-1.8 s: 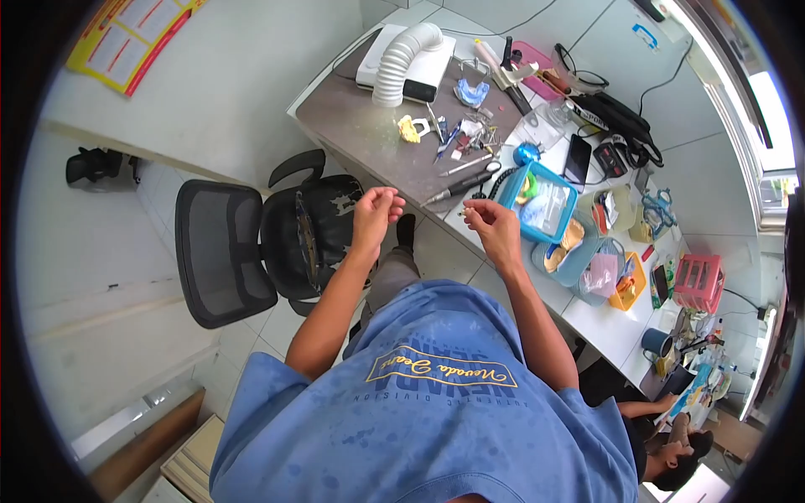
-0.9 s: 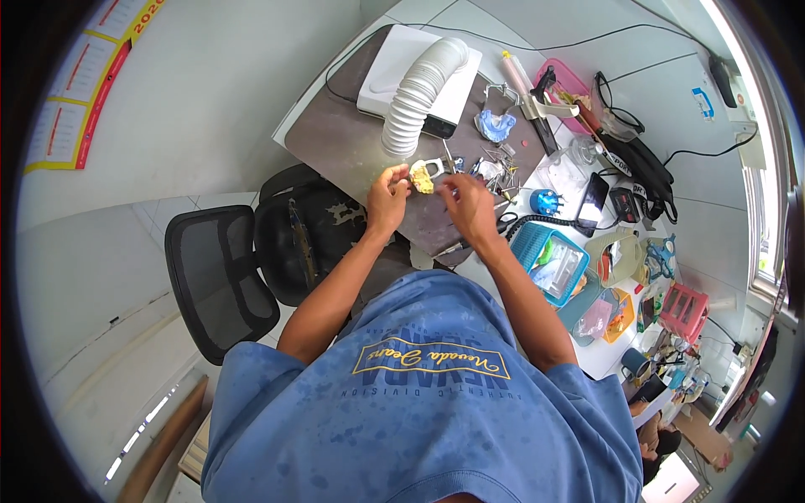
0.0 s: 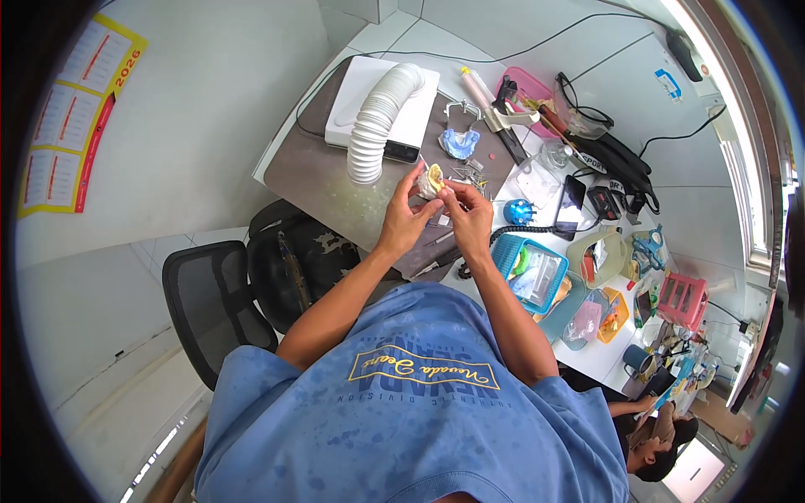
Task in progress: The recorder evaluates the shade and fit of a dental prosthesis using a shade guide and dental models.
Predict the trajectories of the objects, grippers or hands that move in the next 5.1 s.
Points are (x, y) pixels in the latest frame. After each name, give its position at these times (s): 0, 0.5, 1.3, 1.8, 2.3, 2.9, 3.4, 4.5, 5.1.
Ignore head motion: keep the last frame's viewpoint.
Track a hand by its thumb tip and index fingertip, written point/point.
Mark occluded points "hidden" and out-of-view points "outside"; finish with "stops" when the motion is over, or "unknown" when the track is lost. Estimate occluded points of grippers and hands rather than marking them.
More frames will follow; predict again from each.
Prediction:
yellow dental model on metal articulator half: (431, 181) (459, 181) (446, 195) (364, 241) (307, 335) (262, 433) (194, 440) (92, 309) (58, 199)
left hand: (441, 203)/(422, 165) (457, 201)/(455, 161) (446, 215)/(441, 177) (372, 257)/(354, 226) (329, 340)/(292, 314) (266, 438)/(255, 412) (200, 442)/(189, 426) (91, 312)/(95, 308) (56, 202)/(61, 195)
right hand: (443, 191)/(444, 183) (477, 187)/(477, 182) (486, 186)/(482, 190) (467, 235)/(460, 249) (416, 281)/(422, 296) (300, 373)/(301, 373) (194, 376)/(195, 381) (104, 237)/(106, 237) (112, 127)/(115, 129)

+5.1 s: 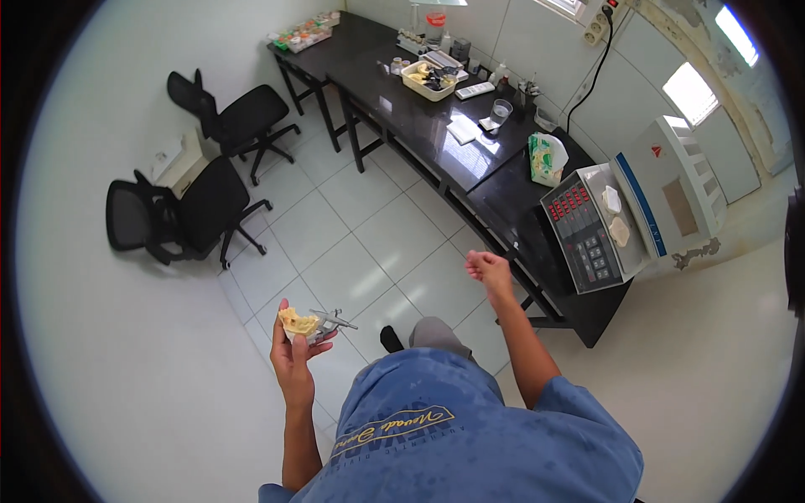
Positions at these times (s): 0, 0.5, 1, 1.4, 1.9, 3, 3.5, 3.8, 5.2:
yellow dental model on metal articulator half: (301, 324) (338, 178) (362, 111) (375, 100) (368, 103) (368, 106) (372, 108) (370, 108) (367, 112)
left hand: (296, 331)/(285, 301) (336, 172)/(330, 168) (361, 103)/(357, 108) (376, 91)/(367, 99) (369, 95)/(361, 103) (369, 98)/(363, 104) (372, 100)/(366, 106) (371, 100)/(365, 107) (367, 105)/(361, 111)
right hand: (468, 253)/(466, 257) (484, 174)/(485, 172) (505, 140)/(507, 131) (493, 124)/(505, 131) (502, 115)/(507, 113) (487, 161)/(488, 161) (491, 155)/(487, 158) (496, 148)/(489, 147) (505, 122)/(503, 122)

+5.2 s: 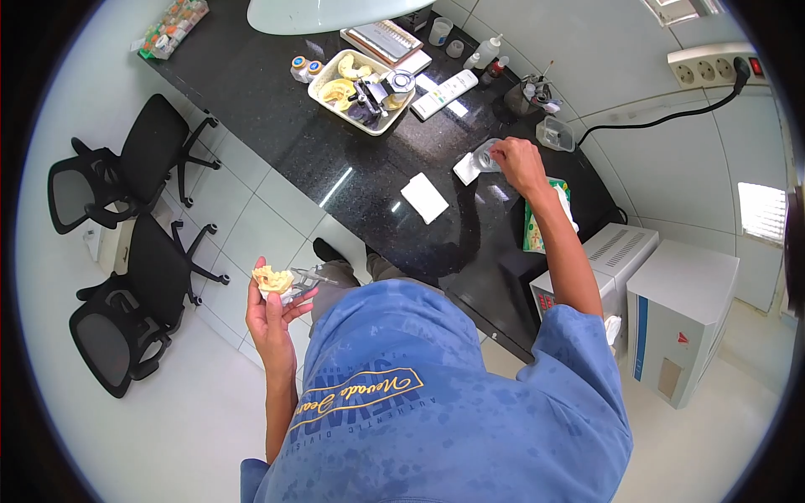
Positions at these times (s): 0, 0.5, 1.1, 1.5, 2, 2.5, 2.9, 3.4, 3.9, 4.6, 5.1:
right hand: (498, 152)/(494, 150) (495, 155)/(495, 156) (494, 154)/(494, 154) (496, 156)/(494, 153) (506, 151)/(502, 146) (445, 206)/(448, 204) (444, 199)/(443, 190) (433, 192)/(433, 186) (432, 208)/(431, 204) (450, 197)/(445, 190) (440, 198)/(442, 192)

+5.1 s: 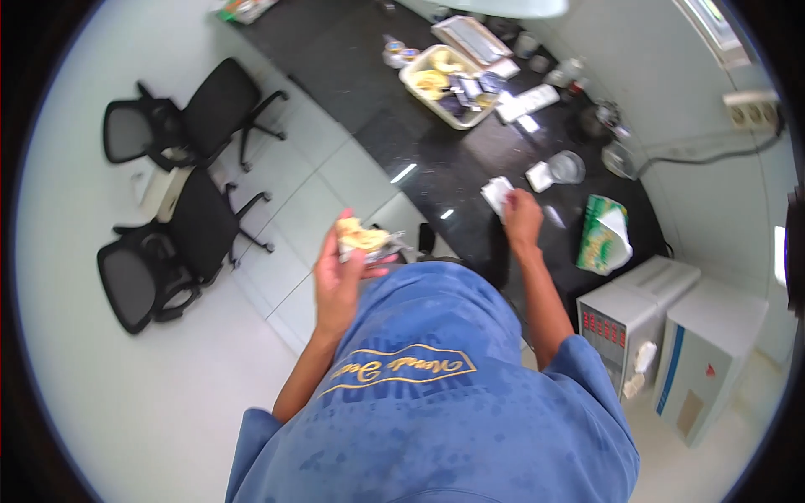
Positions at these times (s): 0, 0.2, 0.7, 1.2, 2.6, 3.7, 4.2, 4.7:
yellow dental model on metal articulator half: (362, 239) (374, 233) (374, 225) (361, 232) (398, 292) outside outside outside
left hand: (359, 247)/(346, 212) (378, 245)/(355, 197) (386, 250)/(352, 181) (370, 249)/(336, 188) (421, 278)/(421, 292) outside outside outside
right hand: (506, 201)/(509, 196) (508, 201)/(510, 196) (506, 203)/(510, 199) (512, 201)/(516, 199) (442, 351)/(435, 348) outside outside outside

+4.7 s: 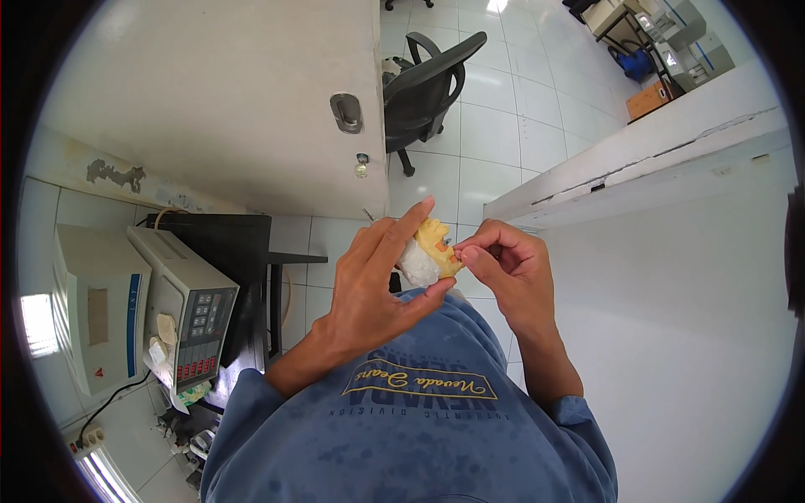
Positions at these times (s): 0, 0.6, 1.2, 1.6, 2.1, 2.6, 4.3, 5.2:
yellow dental model on metal articulator half: (429, 253) (452, 264) (477, 286) (482, 288) (486, 287) (490, 281) (522, 54) outside
small pink partial denture: (458, 254) (479, 266) (503, 289) (507, 290) hidden hidden (535, 54) hidden
small pink partial denture: hidden hidden (511, 273) (506, 277) (507, 278) (508, 272) (523, 48) hidden
left hand: (436, 278)/(428, 199) (466, 294)/(449, 206) (486, 315)/(481, 228) (490, 317)/(484, 232) (486, 312)/(488, 234) (488, 303)/(497, 227) (539, 71)/(517, 34) outside
right hand: (462, 254)/(458, 251) (518, 237)/(488, 239) (523, 274)/(523, 256) (515, 276)/(516, 259) (516, 275)/(517, 254) (514, 270)/(517, 256) (503, 176)/(503, 178) (549, 101)/(551, 103)

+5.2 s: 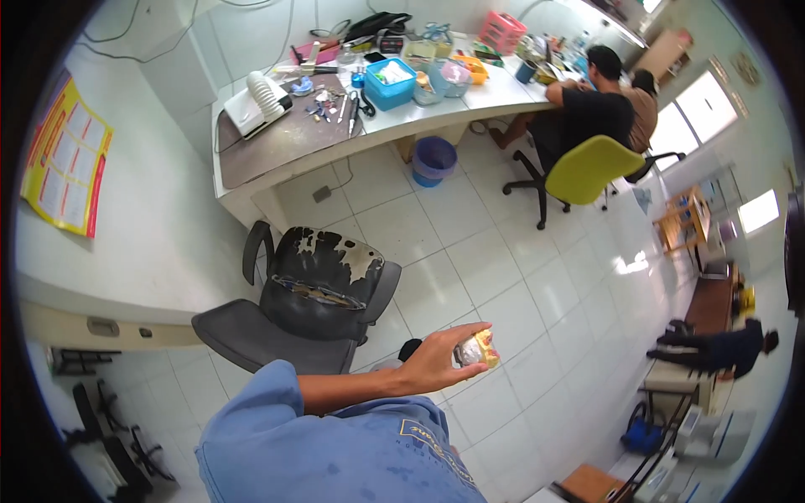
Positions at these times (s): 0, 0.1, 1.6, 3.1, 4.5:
yellow dental model on metal articulator half: (477, 350) (489, 332) (456, 109) (387, 37) (409, 54)
blue dental model on metal articulator half: (301, 87) (301, 87) (301, 87) (362, 92) (401, 96)
left hand: (480, 368)/(484, 325) (498, 351)/(499, 308) (313, 112)/(292, 109) (351, 75)/(356, 76) (394, 79)/(386, 82)
right hand: (443, 443)/(446, 444) (462, 432)/(466, 435) (460, 94)/(445, 103) (380, 32)/(380, 44) (399, 52)/(405, 59)

